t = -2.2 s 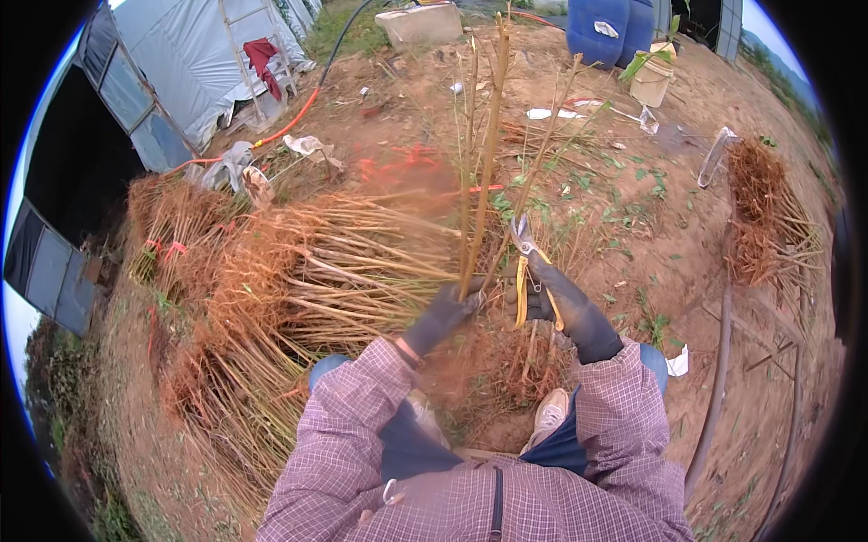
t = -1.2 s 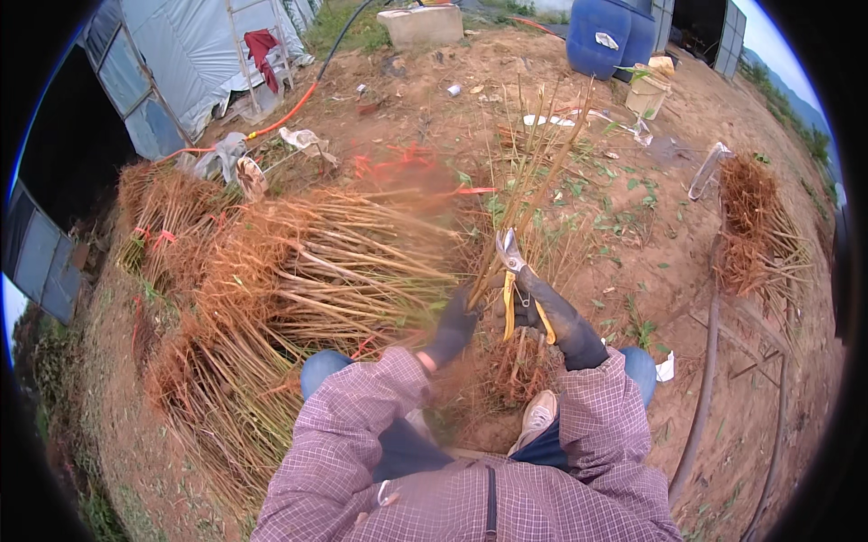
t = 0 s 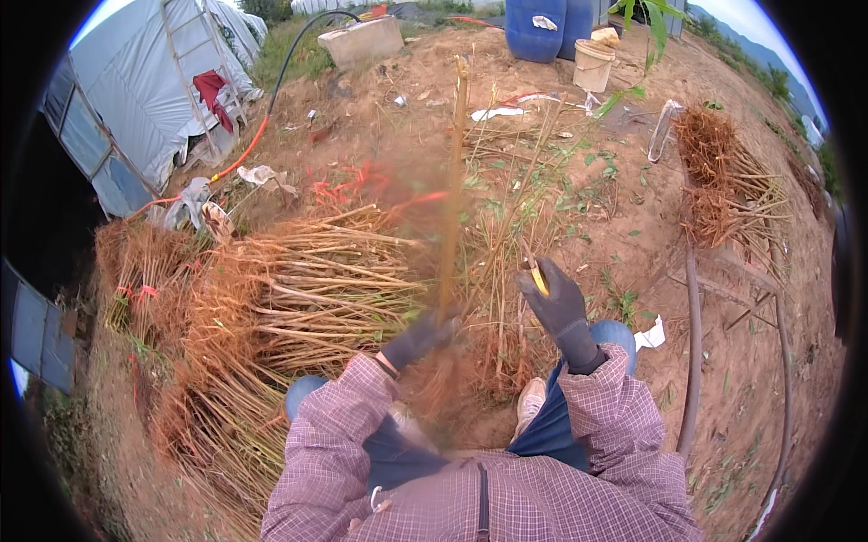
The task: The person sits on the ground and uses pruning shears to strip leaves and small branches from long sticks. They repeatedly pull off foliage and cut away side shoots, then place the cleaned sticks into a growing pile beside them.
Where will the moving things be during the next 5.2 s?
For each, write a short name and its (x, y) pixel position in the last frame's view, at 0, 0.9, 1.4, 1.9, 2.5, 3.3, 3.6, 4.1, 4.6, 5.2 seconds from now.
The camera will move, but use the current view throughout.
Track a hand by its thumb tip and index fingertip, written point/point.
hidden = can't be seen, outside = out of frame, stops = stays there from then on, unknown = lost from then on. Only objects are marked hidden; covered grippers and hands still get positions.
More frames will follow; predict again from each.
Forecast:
yellow-handled pruning shears: (536, 275) (563, 205) (521, 271) (742, 204) (714, 243) (641, 318) (644, 330) (647, 308) (466, 303) (455, 297)
bare-root sapling with thick stem and thin shoots: (449, 244) (461, 244) (499, 174) (751, 183) hidden hidden hidden hidden hidden hidden
multi-stemmed bare-root sapling: (486, 305) (486, 305) (486, 305) (486, 305) (486, 305) (471, 276) (490, 297) (448, 235) (438, 246) (445, 256)
left hand: (458, 330)/(465, 316) (461, 330)/(456, 320) (520, 213)/(520, 216) (505, 236)/(506, 234) (499, 343)/(479, 338) (485, 315)/(478, 319) (500, 342)/(484, 336) (472, 299)/(481, 294) (433, 317)/(427, 286) (414, 320)/(410, 285)
right hand: (521, 277)/(536, 262) (555, 199)/(548, 207) (502, 287)/(526, 265) (741, 188)/(748, 188) (771, 222)/(770, 212) (632, 323)/(630, 312) (636, 330)/(632, 326) (639, 310)/(631, 315) (478, 318)/(459, 317) (472, 290)/(450, 315)

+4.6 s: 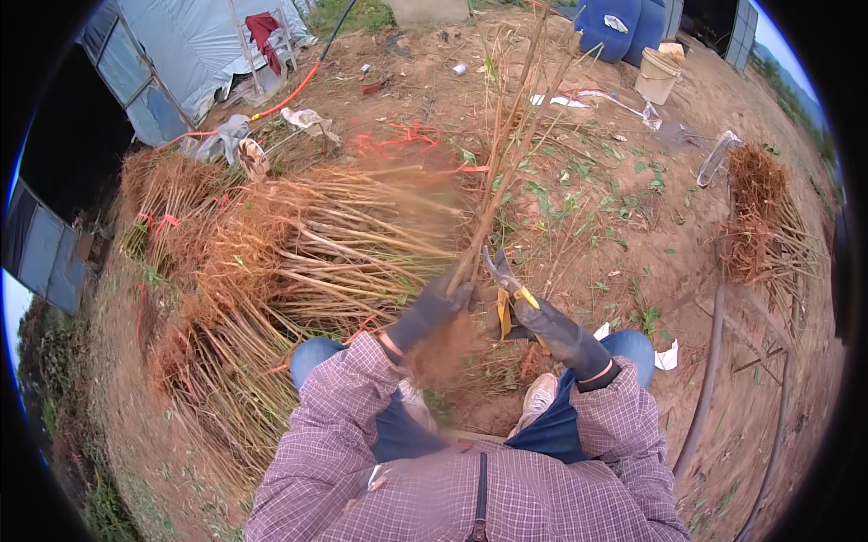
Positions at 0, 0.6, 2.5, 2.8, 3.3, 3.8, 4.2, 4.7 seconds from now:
yellow-handled pruning shears: (510, 286) (500, 277) (525, 261) (525, 259) (555, 274) (565, 263) (572, 257) (580, 248)
multi-stemmed bare-root sapling: (486, 221) (491, 233) (493, 230) (494, 233) (510, 241) (518, 242) (527, 235) (530, 234)
left hand: (469, 293)/(468, 259) (448, 292)/(453, 256) (474, 314)/(479, 286) (471, 316)/(478, 290) (472, 304)/(477, 270) (474, 300)/(482, 268) (472, 296)/(477, 270) (462, 291)/(476, 268)
right hand: (521, 303)/(497, 298) (520, 274)/(491, 295) (536, 267)/(510, 276) (542, 256)/(511, 277) (567, 264)/(534, 279) (581, 259)/(551, 278) (586, 246)/(551, 262) (597, 238)/(561, 254)

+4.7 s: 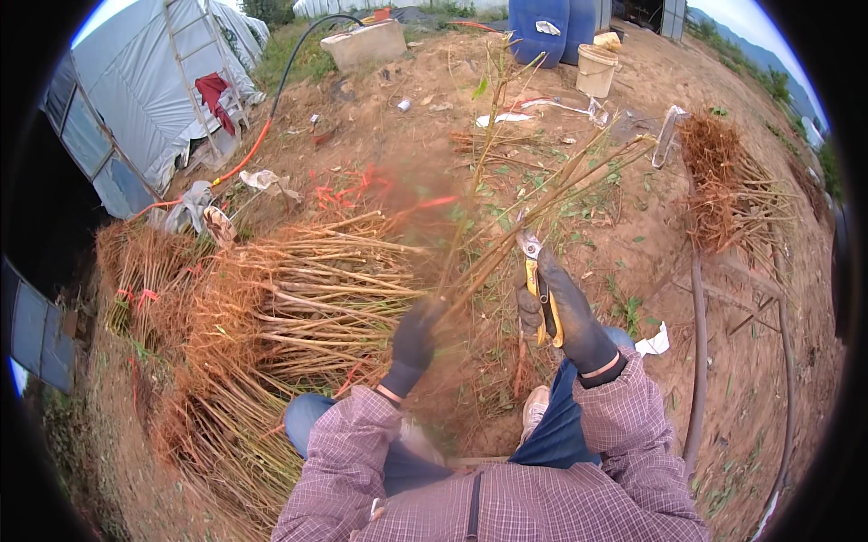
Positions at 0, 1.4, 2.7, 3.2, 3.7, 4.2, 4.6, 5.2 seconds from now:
yellow-handled pruning shears: (536, 266) (565, 245) (530, 286) (509, 285) (525, 272) (526, 249) (551, 237) (574, 212)
multi-stemmed bare-root sapling: (491, 259) (502, 270) (496, 267) (473, 266) (497, 285) (441, 258) (436, 259) (453, 262)
left hand: (436, 327)/(445, 302) (450, 335)/(456, 309) (452, 333)/(456, 307) (459, 354)/(465, 336) (454, 335)/(451, 310) (447, 359)/(468, 342) stops
right hand: (551, 252)/(519, 274) (576, 233)/(547, 248) (538, 272)/(516, 294) (518, 272)/(494, 293) (528, 261)/(509, 274) (540, 242)/(511, 256) (560, 224)/(531, 244) (588, 197)/(561, 223)

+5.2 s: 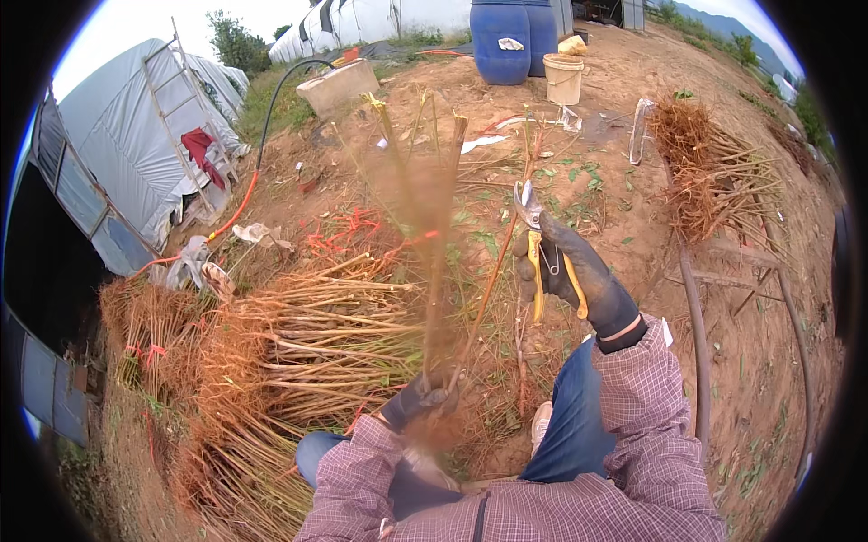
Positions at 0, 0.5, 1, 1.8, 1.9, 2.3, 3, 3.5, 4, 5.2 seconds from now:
yellow-handled pruning shears: (537, 232) (552, 245) (558, 239) (539, 296) (501, 341) (643, 215) (730, 178) (687, 220) (561, 297) (451, 360)
multi-stemmed bare-root sapling: (437, 295) (496, 317) (502, 320) (429, 276) (457, 245) (634, 158) (734, 185) hidden hidden hidden
forked bare-root sapling: (519, 336) (519, 336) (519, 336) (519, 336) (519, 336) (519, 336) (519, 336) (504, 344) (450, 295) (418, 291)
left hand: (438, 393)/(461, 375) (454, 377)/(456, 364) (444, 372)/(444, 352) (449, 338)/(455, 337) (485, 292)/(495, 297) (597, 170)/(597, 154) (495, 412)/(482, 403) (508, 376)/(498, 372) (468, 352)/(470, 331) (417, 369)/(423, 347)
right hand: (550, 215)/(527, 245) (566, 238)/(540, 255) (578, 233)/(550, 244) (523, 313)/(525, 297) (487, 361)/(507, 319) (621, 210)/(635, 205) (725, 178)/(738, 180) (671, 226)/(669, 223) (563, 308)/(551, 318) (446, 368)/(444, 365)

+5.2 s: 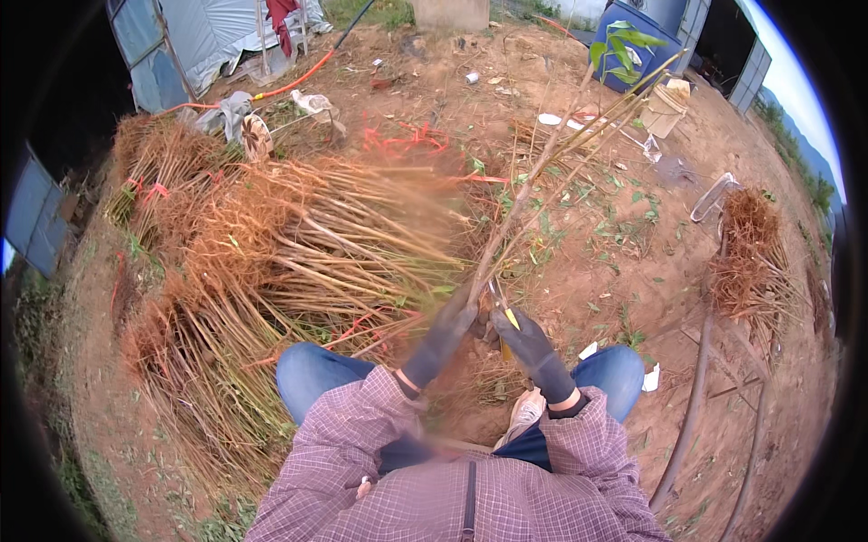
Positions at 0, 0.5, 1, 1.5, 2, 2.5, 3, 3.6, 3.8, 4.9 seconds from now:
yellow-handled pruning shears: (503, 309) (499, 318) (498, 324) (521, 293) (530, 293) (551, 283) (558, 277) (581, 277) (584, 272) (584, 308)
forked bare-root sapling: (507, 228) (514, 241) (514, 250) (520, 234) (534, 243) (540, 234) (536, 252) (535, 250) (540, 258) (538, 246)
left hand: (475, 305)/(482, 285) (476, 307)/(473, 288) (480, 313)/(475, 292) (484, 301)/(488, 311) (487, 309)/(490, 301) (488, 310)/(495, 309) (480, 311)/(484, 307) (481, 309)/(486, 312) (487, 316)/(491, 320) (504, 308)/(509, 308)
right hand: (500, 316)/(491, 311) (488, 321)/(489, 317) (489, 325)/(488, 321) (521, 295)/(509, 303) (546, 289)/(519, 304) (567, 280)/(530, 300) (568, 271)/(542, 297) (597, 274)/(563, 283) (595, 269)/(565, 285) (565, 309)/(560, 306)

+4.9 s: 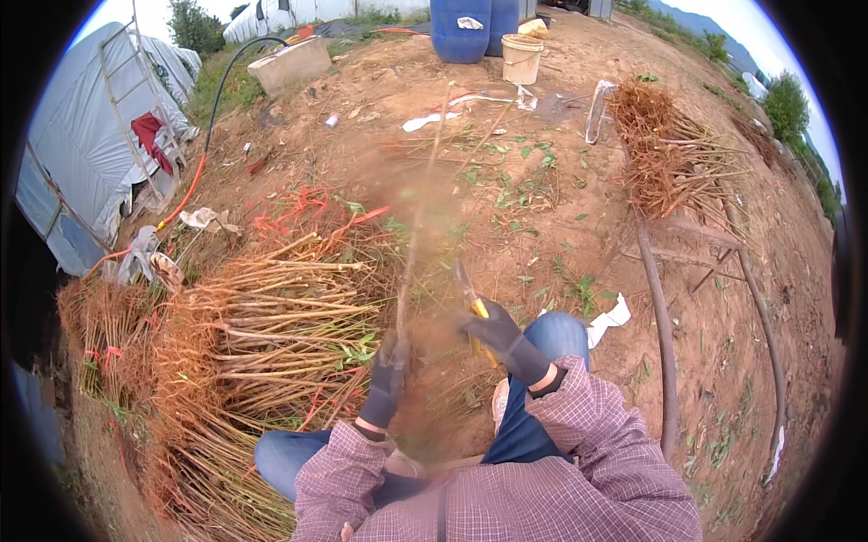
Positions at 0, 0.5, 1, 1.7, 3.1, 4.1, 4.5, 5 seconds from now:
yellow-handled pruning shears: (475, 301) (681, 156) hidden hidden (540, 252) (514, 298) (377, 308) (416, 361)
forked bare-root sapling: (410, 264) (671, 133) (685, 168) hidden hidden hidden hidden hidden
bunch of bare-root saplings: hidden hidden hidden (228, 450) (181, 340) (296, 259) (289, 281) (194, 338)
pale sapling with leafy tip: hidden hidden hidden hidden (179, 323) (361, 284) stops
left hand: (402, 338)/(412, 333) (477, 241)/(483, 228) (388, 351)/(392, 351) (253, 438)/(255, 440) (165, 344)/(169, 322) (314, 279)/(314, 264) (311, 314)/(299, 282) (189, 325)/(199, 315)
right hand: (453, 313)/(453, 310) (661, 148)/(666, 155) (663, 199)/(675, 202) (659, 198)/(661, 198) (527, 259)/(525, 260) (509, 315)/(517, 294) (375, 331)/(382, 314) (411, 377)/(411, 358)

